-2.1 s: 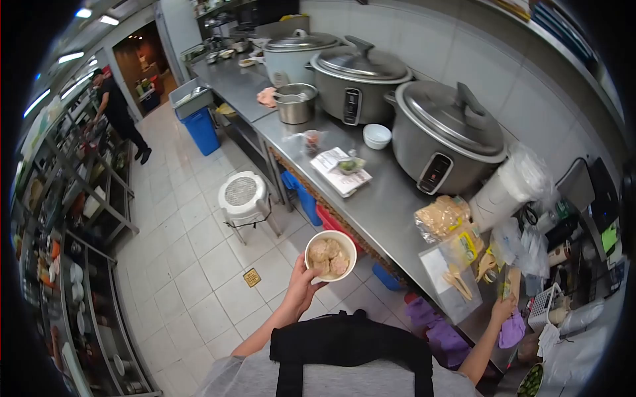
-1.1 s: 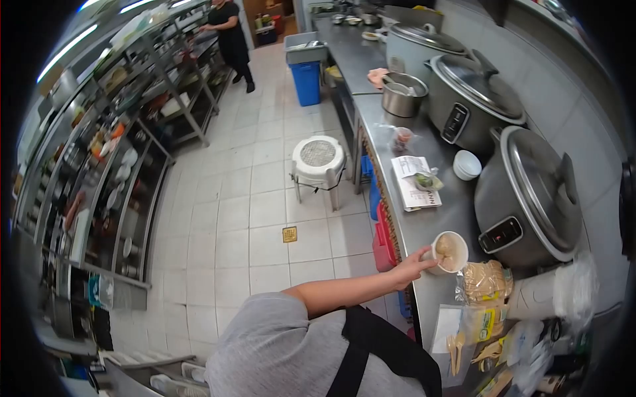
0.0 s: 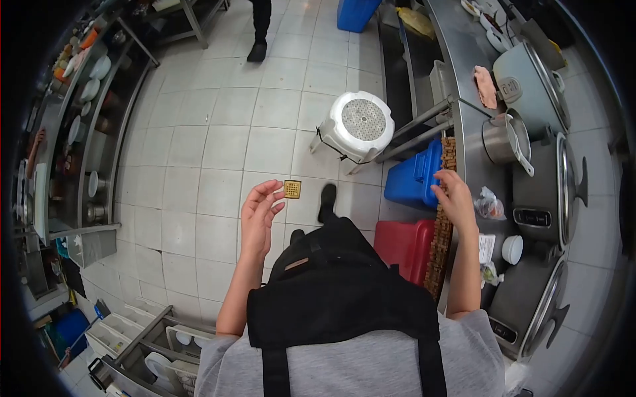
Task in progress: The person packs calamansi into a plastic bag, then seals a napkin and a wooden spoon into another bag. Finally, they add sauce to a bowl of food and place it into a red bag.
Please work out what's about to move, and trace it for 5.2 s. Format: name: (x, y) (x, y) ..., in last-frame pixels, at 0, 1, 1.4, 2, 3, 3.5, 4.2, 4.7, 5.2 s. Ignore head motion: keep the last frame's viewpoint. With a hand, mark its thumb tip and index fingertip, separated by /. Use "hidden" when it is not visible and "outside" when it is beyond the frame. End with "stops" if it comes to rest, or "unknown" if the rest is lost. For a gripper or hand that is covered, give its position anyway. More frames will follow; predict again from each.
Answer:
clear round plastic lid: hidden hidden hidden hidden hidden (334, 146) (316, 124) (350, 180) (352, 258)
left hand: (272, 194)/(275, 182) (335, 46)/(334, 49) (333, 27)/(334, 29) (371, 31)/(373, 36) (354, 52)/(356, 59) (394, 52)/(395, 58) (330, 122)/(328, 134) (365, 172)/(366, 184) (352, 258)/(356, 275)
right hand: (434, 186)/(437, 177) (420, 97)/(433, 102) (439, 103)/(444, 112) (443, 100)/(444, 112) (429, 95)/(432, 105) (336, 156)/(340, 157) (320, 142)/(325, 148) (325, 200)/(326, 210) (350, 232)/(363, 288)

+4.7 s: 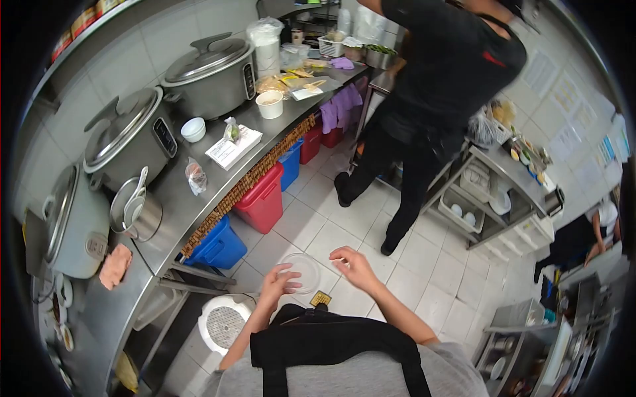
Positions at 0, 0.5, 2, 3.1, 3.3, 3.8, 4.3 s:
white paper bowl of food: (269, 103) (269, 103) (269, 103) (270, 111) (270, 114) (261, 127) (261, 127)
clear round plastic lid: (300, 273) (335, 228) (268, 111) (270, 112) (270, 114) (260, 120) (260, 120)
left hand: (287, 271)/(288, 264) (332, 219)/(334, 207) (263, 112)/(264, 111) (262, 100)/(257, 93) (263, 101)/(257, 95) (275, 103)/(268, 93) (285, 52)/(284, 49)
right hand: (331, 266)/(333, 260) (323, 237)/(337, 196) (262, 108)/(254, 95) (267, 93)/(264, 89) (271, 96)/(270, 93) (293, 33)/(292, 35) outside

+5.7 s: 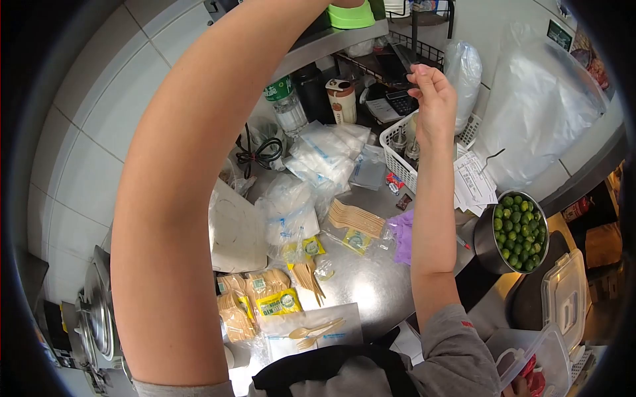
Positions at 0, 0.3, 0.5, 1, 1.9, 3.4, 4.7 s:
strip of clear tape: (401, 55) hidden hidden hidden (185, 360) hidden hidden
blue marker pen: (251, 71) (251, 71) (251, 71) (251, 71) (251, 71) (251, 71) (147, 191)

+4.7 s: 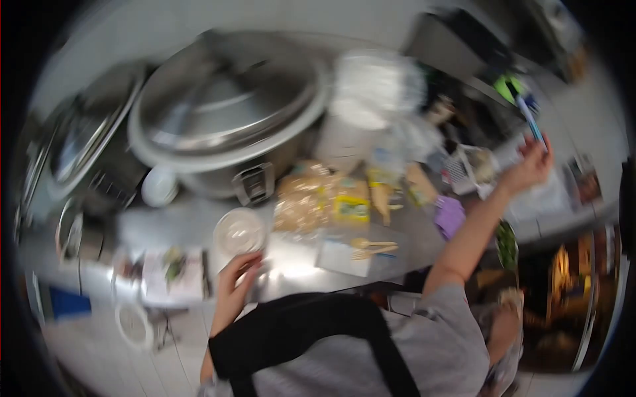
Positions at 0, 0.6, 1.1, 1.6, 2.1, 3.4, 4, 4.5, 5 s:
blue marker pen: (529, 118) (505, 81) hidden hidden hidden hidden hidden hidden hidden
left hand: (256, 269)/(259, 255) (264, 275)/(264, 265) (255, 285)/(255, 272) (187, 280)/(190, 268) (215, 303)/(227, 296) outside outside outside outside
right hand: (536, 139)/(538, 130) (505, 95)/(507, 92) (480, 69)/(484, 63) (474, 92)/(489, 85) (338, 296)/(350, 287) outside outside outside outside

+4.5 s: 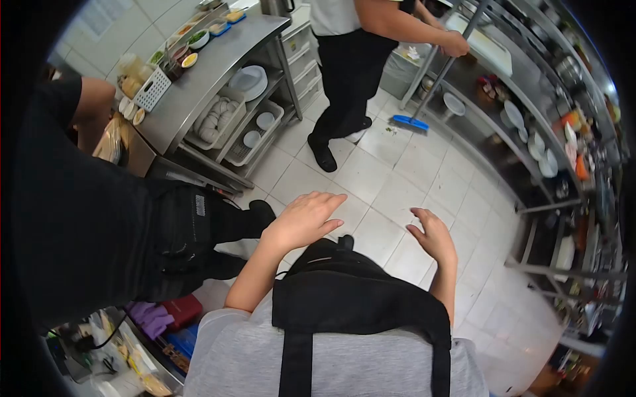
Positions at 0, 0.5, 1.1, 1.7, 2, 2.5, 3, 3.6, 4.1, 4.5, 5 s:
white plastic drawer: (297, 36) (297, 36) (297, 36) (306, 33) (312, 28) (308, 12) stops
red bag: hidden hidden hidden hidden outside outside (303, 16) (304, 16) (306, 14) hidden hidden
left hand: (339, 223)/(341, 197) (286, 151)/(283, 139) (231, 58)/(229, 55) (254, 25)/(247, 25) (263, 16)/(258, 17) (263, 35)/(254, 29) (266, 39)/(254, 30) (263, 36)/(248, 31) (265, 44)/(251, 36) (259, 38)/(249, 32) (261, 39)/(250, 34)
right hand: (410, 227)/(415, 213) (342, 87)/(347, 93) (291, 31)/(294, 36) (313, 27)/(311, 35) (323, 27)/(318, 37) (329, 23)/(333, 19) (294, 46)/(293, 44) (299, 46)/(298, 43) (290, 42)/(291, 41) (278, 43)/(281, 45) (279, 44)/(282, 47)

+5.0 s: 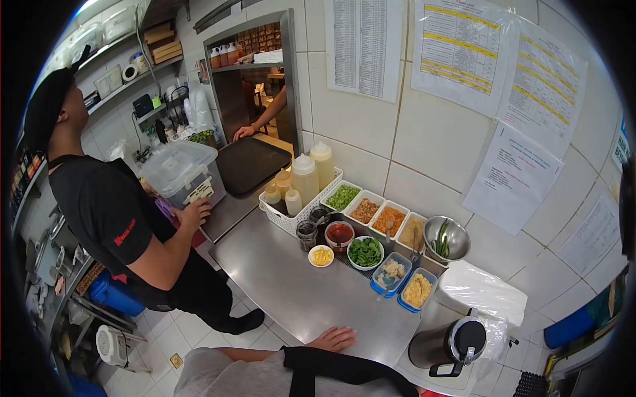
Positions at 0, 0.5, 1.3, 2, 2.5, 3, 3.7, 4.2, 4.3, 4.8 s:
red bag: hidden hidden (412, 393) (421, 386) (334, 331) (338, 328) (287, 336) (153, 314) (146, 316) (154, 350)
left hand: (345, 354)/(355, 338) (345, 358)/(355, 338) (339, 362)/(351, 342) (380, 379)/(394, 375) (322, 336)/(335, 330) (329, 335)/(330, 329) (287, 325)/(290, 320) (172, 330)/(168, 318) (168, 334)/(164, 323) (186, 368)/(181, 359)
right hand: (407, 349)/(406, 352) (406, 350)/(403, 354) (415, 383)/(408, 386) outside/(348, 394) outside (413, 368)/(406, 366) (381, 362)/(373, 365) (288, 374)/(290, 371) (253, 350)/(254, 345) (164, 311)/(160, 304)

